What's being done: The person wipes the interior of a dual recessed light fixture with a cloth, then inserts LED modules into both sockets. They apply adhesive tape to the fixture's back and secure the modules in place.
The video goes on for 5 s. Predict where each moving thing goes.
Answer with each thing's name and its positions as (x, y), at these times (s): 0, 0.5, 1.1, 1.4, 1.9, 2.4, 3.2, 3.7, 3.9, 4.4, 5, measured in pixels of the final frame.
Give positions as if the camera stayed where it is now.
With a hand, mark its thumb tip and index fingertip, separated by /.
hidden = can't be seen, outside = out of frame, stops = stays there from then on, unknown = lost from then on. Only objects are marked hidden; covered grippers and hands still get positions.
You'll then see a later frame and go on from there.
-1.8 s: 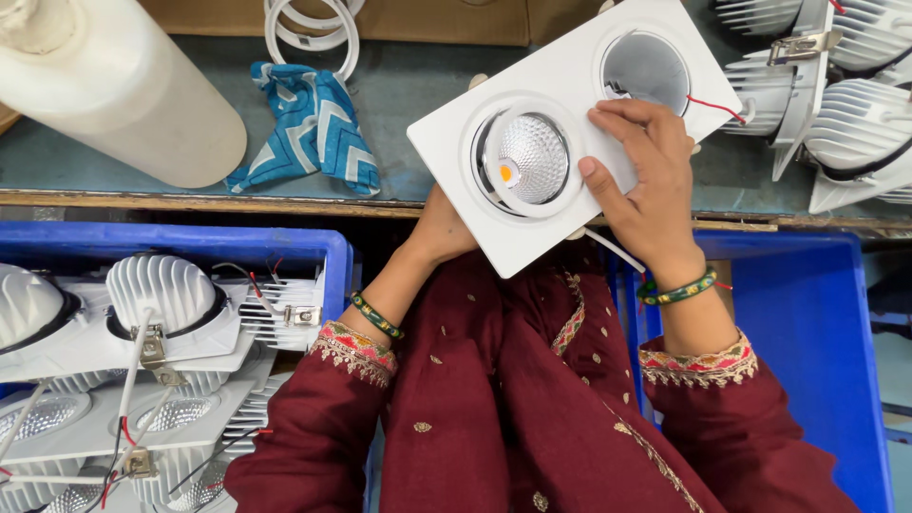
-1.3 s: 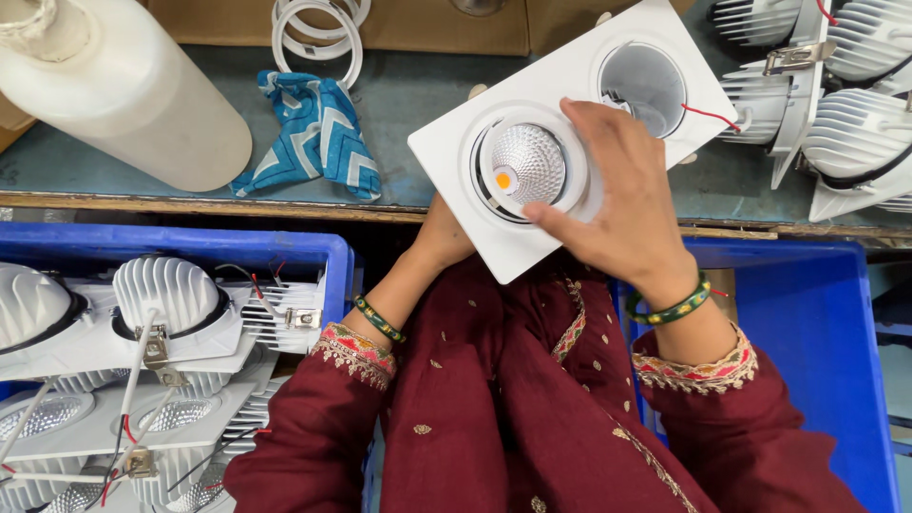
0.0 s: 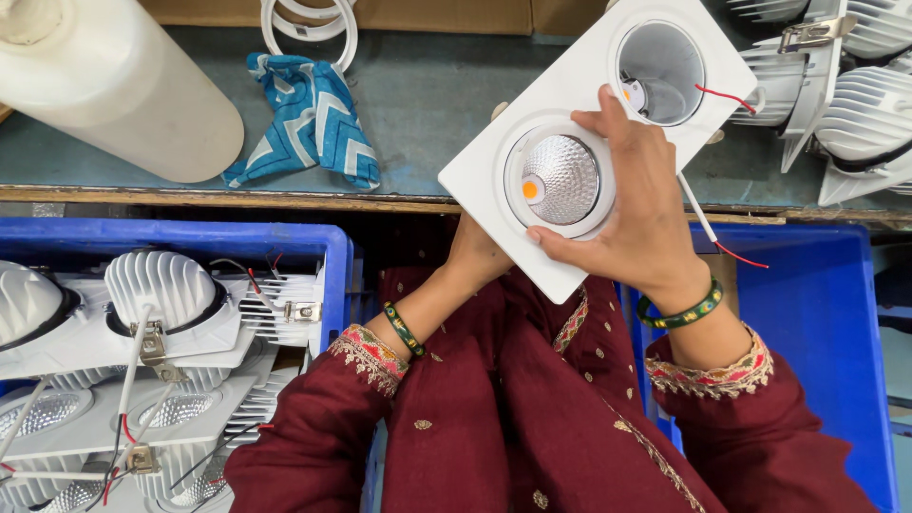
left hand: (546, 234)/(530, 191) (549, 230)/(535, 189) (550, 230)/(534, 185) (550, 230)/(534, 187) (549, 230)/(534, 185) (546, 227)/(533, 192) (548, 231)/(533, 187) (549, 231)/(533, 184) (549, 231)/(533, 184) (544, 218)/(531, 177) (539, 217)/(523, 184)
right hand: (535, 231)/(608, 88) (557, 217)/(644, 70) (552, 215)/(628, 79) (547, 220)/(608, 84) (550, 232)/(557, 128) (540, 230)/(541, 122) (542, 252)/(552, 201) (544, 247)/(550, 201) (549, 248)/(555, 200) (510, 187)/(547, 89) (604, 237)/(651, 137)

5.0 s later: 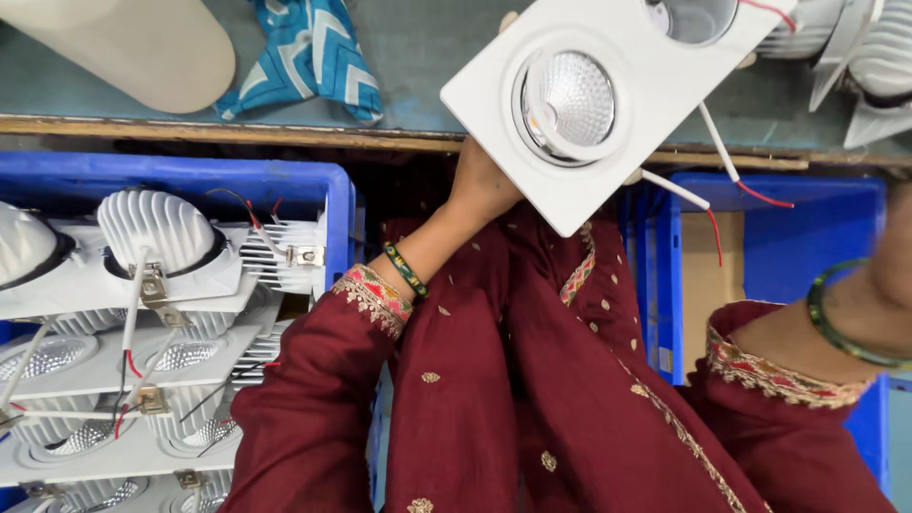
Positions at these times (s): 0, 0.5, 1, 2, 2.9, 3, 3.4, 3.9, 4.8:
white dual recessed light fixture: (620, 54) (618, 51) (617, 51) (611, 37) (621, 33) (622, 35) (624, 32) (624, 39) (621, 46)
white plastic retaining ring: (574, 103) (570, 100) (569, 106) (550, 87) (540, 65) (540, 68) (555, 61) (570, 81) (561, 91)
left hand: (553, 158)/(538, 120) (551, 154)/(533, 117) (547, 158)/(535, 131) (536, 127)/(518, 79) (526, 126)/(513, 78) (527, 126)/(515, 78) (525, 125)/(517, 85) (557, 142)/(532, 94) (556, 153)/(520, 102)
right hand: (632, 169)/(696, 51) (636, 43)/outside (549, 50)/outside (541, 111)/outside (547, 154)/(582, 42) (546, 155)/(581, 40) (540, 165)/(554, 61) (634, 44)/outside (550, 25)/outside

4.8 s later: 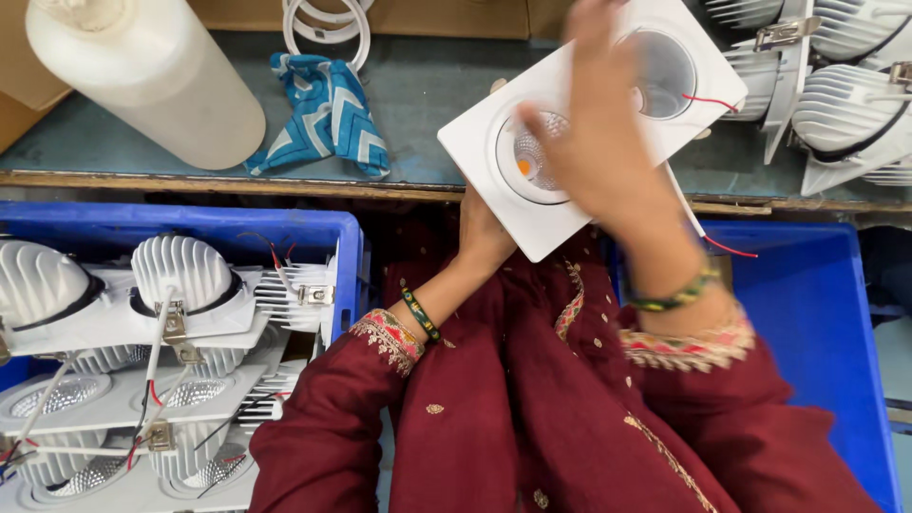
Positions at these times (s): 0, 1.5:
white dual recessed light fixture: (591, 114) (569, 107)
white plastic retaining ring: (543, 151) (497, 123)
left hand: (542, 203)/(509, 161) (486, 156)/(477, 125)
right hand: (525, 101)/(599, 1) (711, 103)/(719, 69)

